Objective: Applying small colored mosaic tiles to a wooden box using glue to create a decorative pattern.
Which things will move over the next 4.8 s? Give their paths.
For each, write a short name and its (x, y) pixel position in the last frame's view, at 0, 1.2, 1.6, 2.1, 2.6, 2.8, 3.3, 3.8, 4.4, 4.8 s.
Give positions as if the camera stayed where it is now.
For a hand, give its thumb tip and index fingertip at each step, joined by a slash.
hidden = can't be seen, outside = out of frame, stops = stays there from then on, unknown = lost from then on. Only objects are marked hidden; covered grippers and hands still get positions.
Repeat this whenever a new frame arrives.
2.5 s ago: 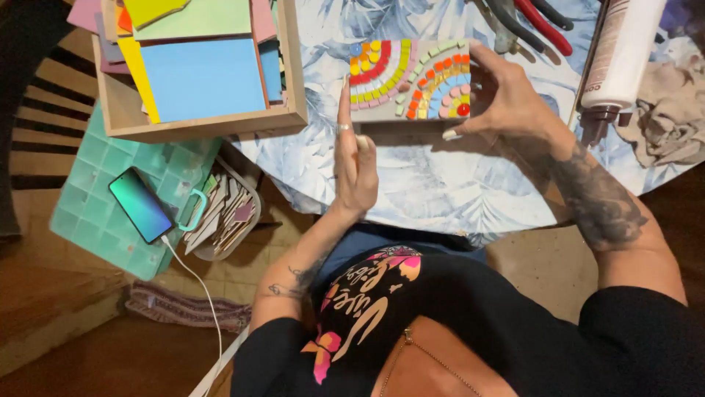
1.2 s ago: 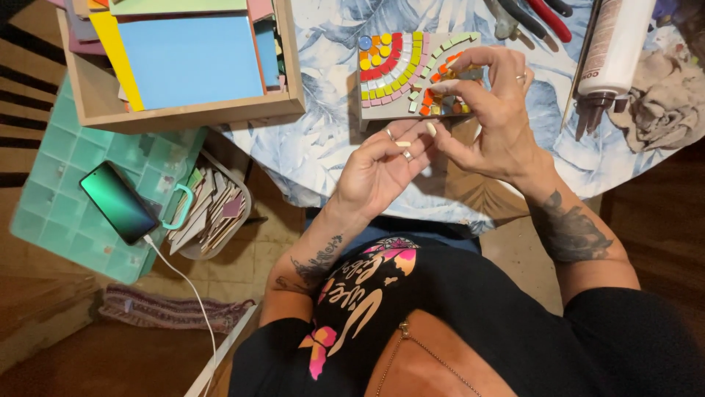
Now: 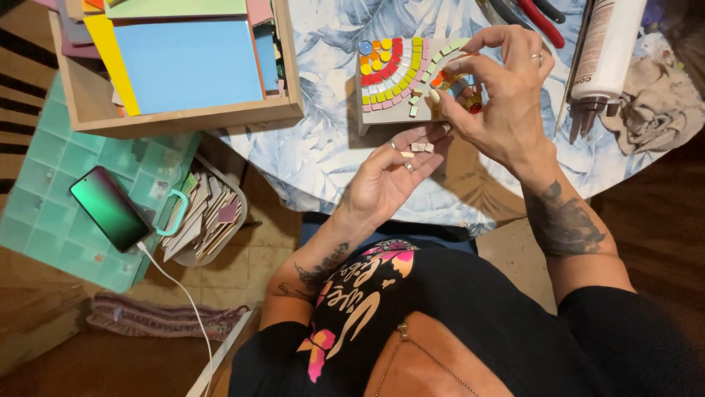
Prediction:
handful of small orange tiles: (422, 147) (424, 144) (421, 145) (425, 148) (428, 158) (426, 158) (422, 152) (443, 152) (466, 152) (441, 178)
left hand: (407, 156)/(425, 133) (406, 135)/(430, 127) (401, 133)/(431, 122) (413, 141)/(440, 128) (414, 148)/(440, 139) (412, 148)/(439, 140) (410, 142)/(436, 132) (431, 141)/(458, 132) (465, 136)/(485, 131) (436, 161)/(447, 163)
right hand: (434, 87)/(454, 72) (428, 96)/(451, 83) (428, 95)/(446, 85) (460, 105)/(470, 92) (450, 63)/(491, 49) (452, 62)/(487, 53) (464, 56)/(485, 57) (490, 51)/(492, 54) (505, 146)/(498, 121) outside

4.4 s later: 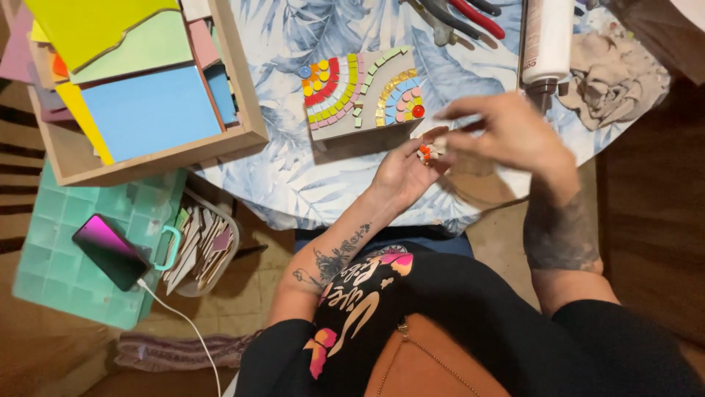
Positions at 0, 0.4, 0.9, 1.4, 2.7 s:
white glue bottle: (548, 40) (548, 40) (553, 27) (559, 15) (444, 69)
handful of small orange tiles: (427, 152) (405, 181) (368, 191) (366, 194) (383, 182)
left hand: (423, 137)/(442, 130) (398, 165)/(409, 166) (360, 176)/(366, 178) (360, 181)/(365, 182) (378, 167)/(392, 169)
right hand: (444, 143)/(436, 120) outside outside (531, 21)/(594, 5) (430, 100)/(434, 23)

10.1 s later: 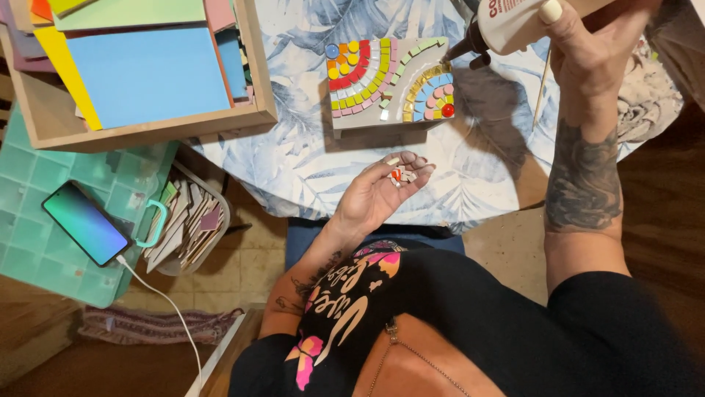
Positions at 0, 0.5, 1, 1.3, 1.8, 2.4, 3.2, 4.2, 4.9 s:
white glue bottle: hidden hidden (594, 36) (607, 77) (599, 77) (589, 78) stops
handful of small orange tiles: (401, 175) (401, 175) (410, 179) (419, 180) (425, 172) (419, 174) (400, 183) (402, 179) (398, 177)
small orange tile: hidden hidden hidden hidden hidden hidden (484, 138) (465, 144) (469, 140)
left hand: (397, 165)/(412, 158) (397, 164)/(412, 159) (405, 168)/(423, 164) (412, 169)/(434, 163) (414, 154)/(449, 144) (402, 155)/(441, 145) (391, 167)/(423, 158) (397, 168)/(423, 158) (393, 166)/(419, 154)

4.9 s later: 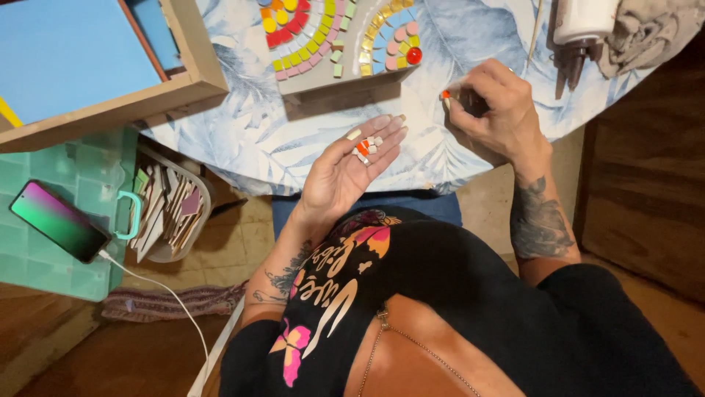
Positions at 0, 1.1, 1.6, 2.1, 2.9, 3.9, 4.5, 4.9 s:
handful of small orange tiles: (366, 148) (342, 126) (336, 123) (343, 126) stops
small orange tile: (445, 95) (348, 74) stops
left hand: (358, 136)/(387, 119) (335, 114)/(358, 98) (334, 104)/(344, 94) (338, 114)/(360, 93) (340, 117)/(357, 99) (338, 115)/(363, 100) (339, 113)/(361, 90) (338, 115)/(358, 91)
right hand: (454, 97)/(457, 91) (355, 79)/(364, 58) (358, 86)/(361, 84) (362, 83)/(353, 70) (338, 77)/(359, 65) (357, 88)/(379, 51) (372, 81)/(356, 67) (368, 82)/(351, 70)

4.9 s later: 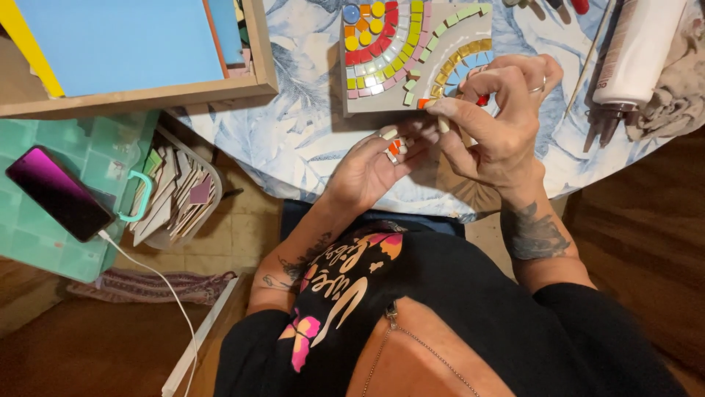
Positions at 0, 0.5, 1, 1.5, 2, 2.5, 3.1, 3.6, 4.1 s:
handful of small orange tiles: (395, 148) (396, 148) (396, 147) (394, 148) (394, 147) (394, 148) (415, 173) (419, 180) (417, 181)
left hand: (392, 136)/(415, 116) (391, 136)/(411, 134) (394, 137)/(414, 119) (392, 135)/(417, 116) (392, 136)/(414, 115) (391, 137)/(415, 116) (404, 156)/(439, 143) (399, 162)/(445, 146) (406, 162)/(446, 151)
right hand: (448, 117)/(431, 101) (427, 117)/(441, 97) (426, 102)/(437, 94) (444, 113)/(429, 99) (442, 113)/(425, 99) (440, 116)/(424, 102) (446, 173)/(446, 159) (451, 189)/(458, 172) (450, 185)/(454, 173)

